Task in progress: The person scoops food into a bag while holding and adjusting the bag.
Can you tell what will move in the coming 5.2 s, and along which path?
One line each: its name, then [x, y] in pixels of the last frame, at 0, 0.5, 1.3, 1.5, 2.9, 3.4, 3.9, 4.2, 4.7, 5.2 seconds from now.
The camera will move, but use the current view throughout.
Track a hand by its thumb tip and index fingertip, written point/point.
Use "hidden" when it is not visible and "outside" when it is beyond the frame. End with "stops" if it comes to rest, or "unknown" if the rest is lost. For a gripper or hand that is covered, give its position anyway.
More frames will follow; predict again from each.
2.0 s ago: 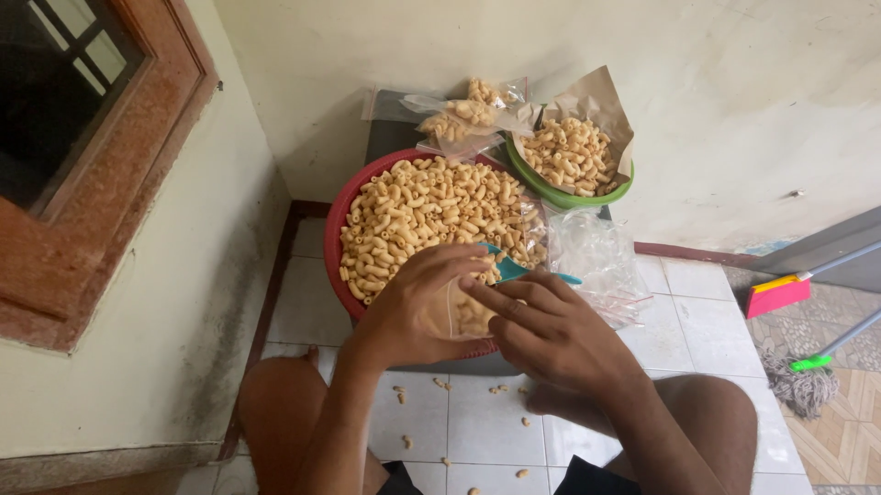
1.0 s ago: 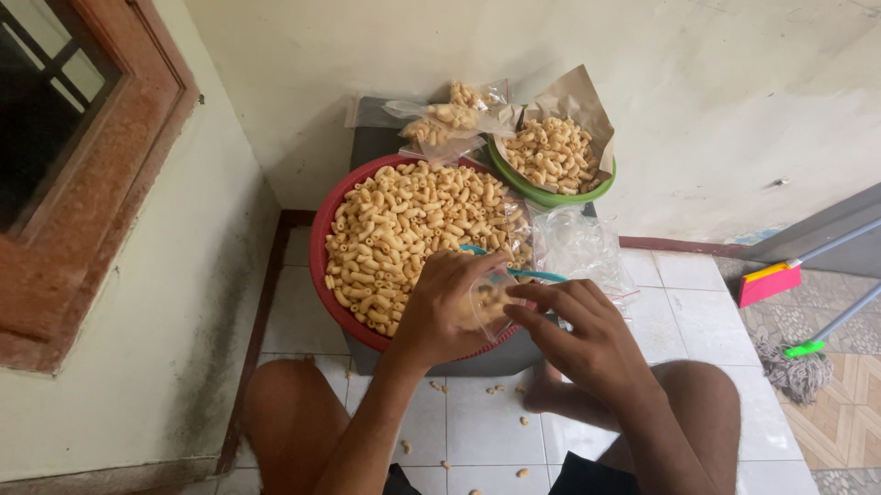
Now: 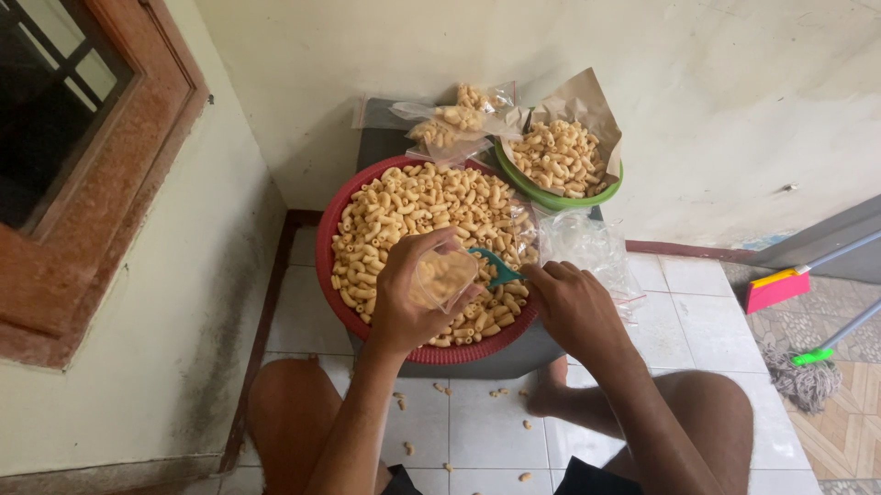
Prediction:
teal plastic scoop: [501, 271] [515, 251] [526, 233] [524, 226] [493, 271] [491, 279] [514, 247] [513, 238] [510, 242] [516, 218]
left hand: [481, 292]/[453, 232] [479, 293]/[452, 231] [480, 282]/[455, 231] stops
right hand: [533, 289]/[523, 279] [553, 274]/[544, 265] [580, 265]/[566, 240] [590, 267]/[572, 240] [528, 288]/[517, 281] [519, 292]/[515, 285] [560, 266]/[549, 256] [561, 262]/[549, 249] [560, 262]/[549, 253] [575, 258]/[560, 239]

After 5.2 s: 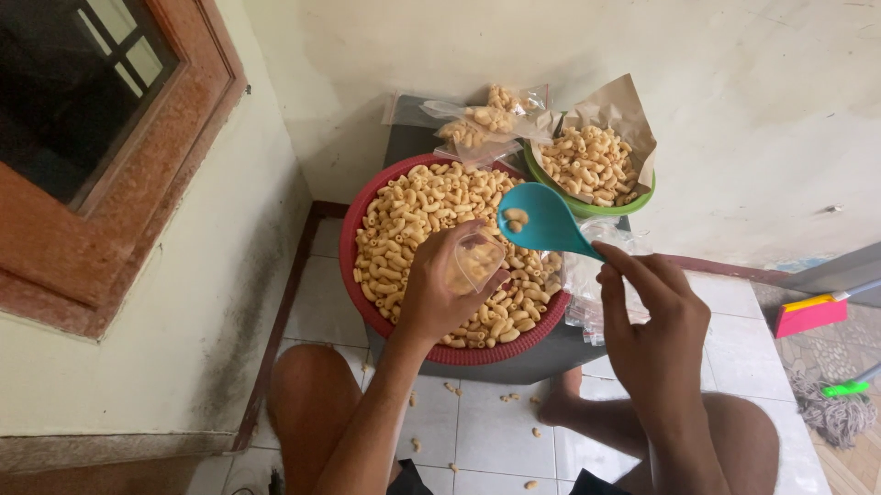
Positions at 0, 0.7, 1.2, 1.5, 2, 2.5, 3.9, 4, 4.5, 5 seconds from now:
teal plastic scoop: [549, 223] [536, 261] [517, 264] [514, 263] [527, 244] [526, 256] [517, 285] [518, 285] [526, 276] [549, 241]
right hand: [608, 268]/[594, 247] [572, 289]/[564, 274] [551, 286]/[544, 275] [544, 288]/[535, 277] [583, 266]/[571, 257] [560, 284]/[550, 269] [559, 291]/[554, 286] [562, 288]/[556, 287] [572, 287]/[566, 282] [608, 266]/[598, 261]

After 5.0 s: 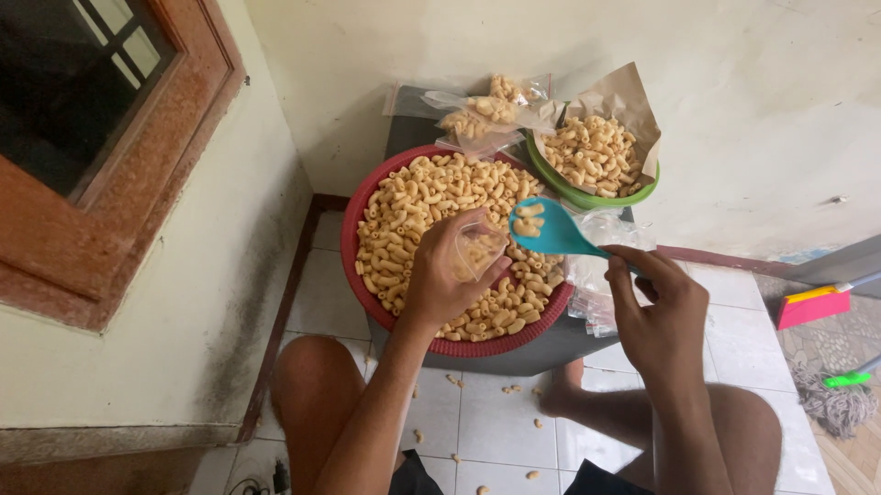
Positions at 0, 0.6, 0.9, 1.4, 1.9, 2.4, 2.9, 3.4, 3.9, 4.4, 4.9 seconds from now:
teal plastic scoop: [553, 231] [544, 219] [531, 220] [543, 209] [540, 326] [528, 295] [543, 268] [551, 256] [544, 255] [521, 250] [524, 246]
left hand: [509, 263]/[485, 209] [518, 265]/[488, 212] [515, 266]/[486, 217] [505, 258]/[484, 212] [498, 253]/[475, 208] [498, 252]/[475, 206] [497, 250]/[475, 206] [497, 250]/[474, 207] [495, 251]/[474, 206] [503, 255]/[477, 202] [501, 255]/[476, 201]
right hand: [613, 256]/[602, 251] [608, 260]/[595, 240] [592, 262]/[581, 240] [604, 260]/[594, 231] [532, 375]/[580, 346] [576, 336]/[558, 305] [590, 310]/[578, 284] [594, 294]/[583, 273] [582, 291]/[577, 269] [552, 283]/[544, 266] [555, 272]/[548, 255]

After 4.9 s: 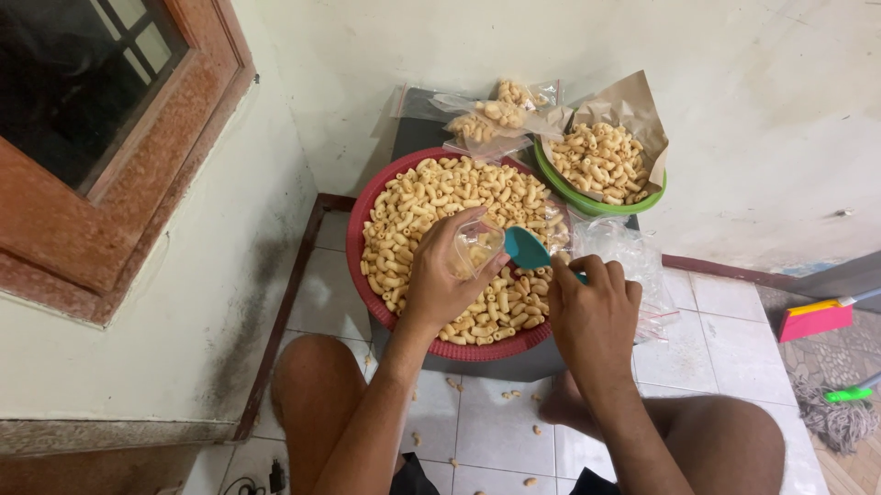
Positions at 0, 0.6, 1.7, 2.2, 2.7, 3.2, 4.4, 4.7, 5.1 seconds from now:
teal plastic scoop: [530, 252] [523, 251] [532, 253] [529, 251] [523, 266] [565, 232] [541, 251] [534, 253] [519, 268]
right hand: [560, 278]/[554, 262] [546, 281]/[538, 264] [570, 279]/[566, 268] [561, 280]/[553, 266] [560, 279]/[550, 273] [622, 261]/[609, 251] [573, 284]/[568, 269] [563, 284]/[559, 270] [549, 283]/[540, 276]

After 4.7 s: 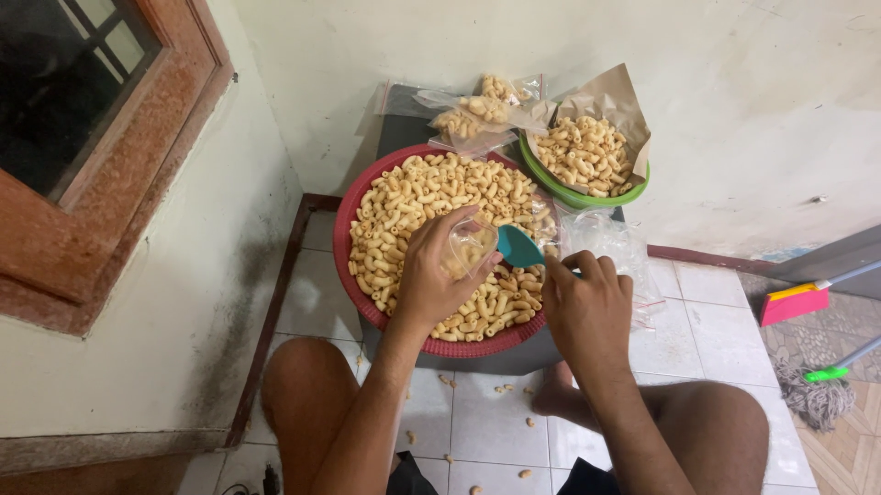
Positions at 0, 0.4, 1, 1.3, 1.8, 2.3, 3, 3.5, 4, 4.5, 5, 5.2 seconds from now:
small clear plastic bag of macaroni snacks: [468, 246] [467, 248] [467, 248] [469, 248] [467, 248] [467, 245] [490, 259] [464, 240] [470, 250] [440, 236] [447, 236] [457, 241]
teal plastic scoop: [522, 247] [508, 263] [518, 256] [523, 261] [517, 264] [514, 258] [505, 261] [539, 225] [519, 222] [505, 254] [518, 242] [540, 222]
left hand: [500, 259]/[476, 205] [498, 262]/[476, 207] [500, 259]/[478, 209] [500, 261]/[477, 209] [500, 260]/[476, 209] [500, 256]/[474, 205] [517, 269]/[503, 216] [496, 256]/[470, 201] [500, 260]/[474, 211] [477, 243]/[447, 194] [481, 244]/[452, 194] [491, 252]/[465, 198]
right hand: [552, 277]/[547, 263] [538, 276]/[529, 270] [550, 275]/[543, 266] [559, 275]/[553, 267] [563, 276]/[555, 269] [552, 272]/[544, 266] [546, 272]/[538, 263] [595, 252]/[586, 243] [576, 273]/[562, 249] [540, 274]/[532, 265] [566, 264]/[556, 253] [592, 253]/[581, 240]

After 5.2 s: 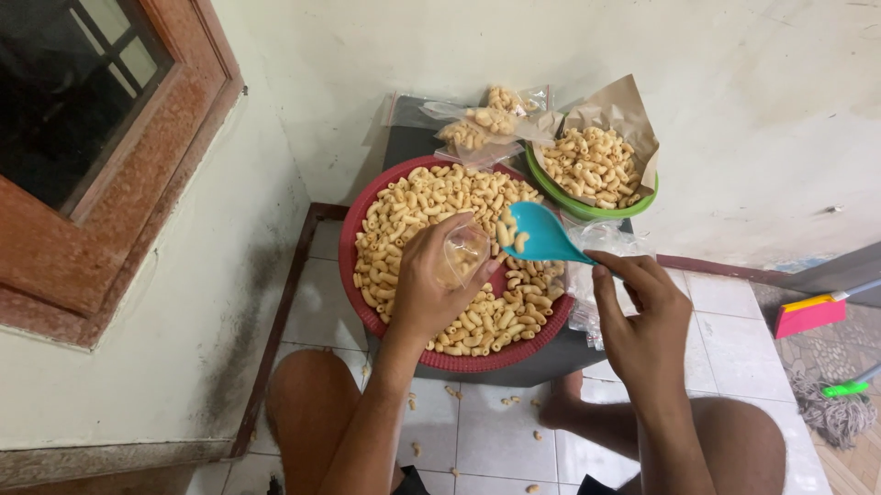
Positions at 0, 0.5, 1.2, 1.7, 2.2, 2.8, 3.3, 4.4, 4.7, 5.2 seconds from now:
small clear plastic bag of macaroni snacks: [461, 256] [470, 257] [484, 261] [503, 262] [515, 266] [538, 235] [537, 184] [458, 180] [462, 184] [479, 193]
teal plastic scoop: [545, 237] [528, 224] [542, 257] [558, 252] [608, 227] [604, 209] [620, 200] [524, 228] stops
left hand: [496, 267]/[469, 212] [506, 272]/[475, 217] [516, 266]/[495, 214] [537, 267]/[513, 220] [543, 277]/[512, 235] [571, 245]/[534, 202] [570, 201]/[546, 158] [489, 194]/[438, 131] [480, 198]/[452, 143] [497, 209]/[475, 157]
right hand: [599, 268]/[587, 256] [593, 269]/[582, 247] [575, 270]/[569, 264] [607, 261]/[591, 253] [660, 255]/[646, 245] [641, 259]/[641, 240] [653, 251]/[649, 229] [561, 264]/[556, 236] [563, 263]/[556, 238] [563, 247]/[552, 232]

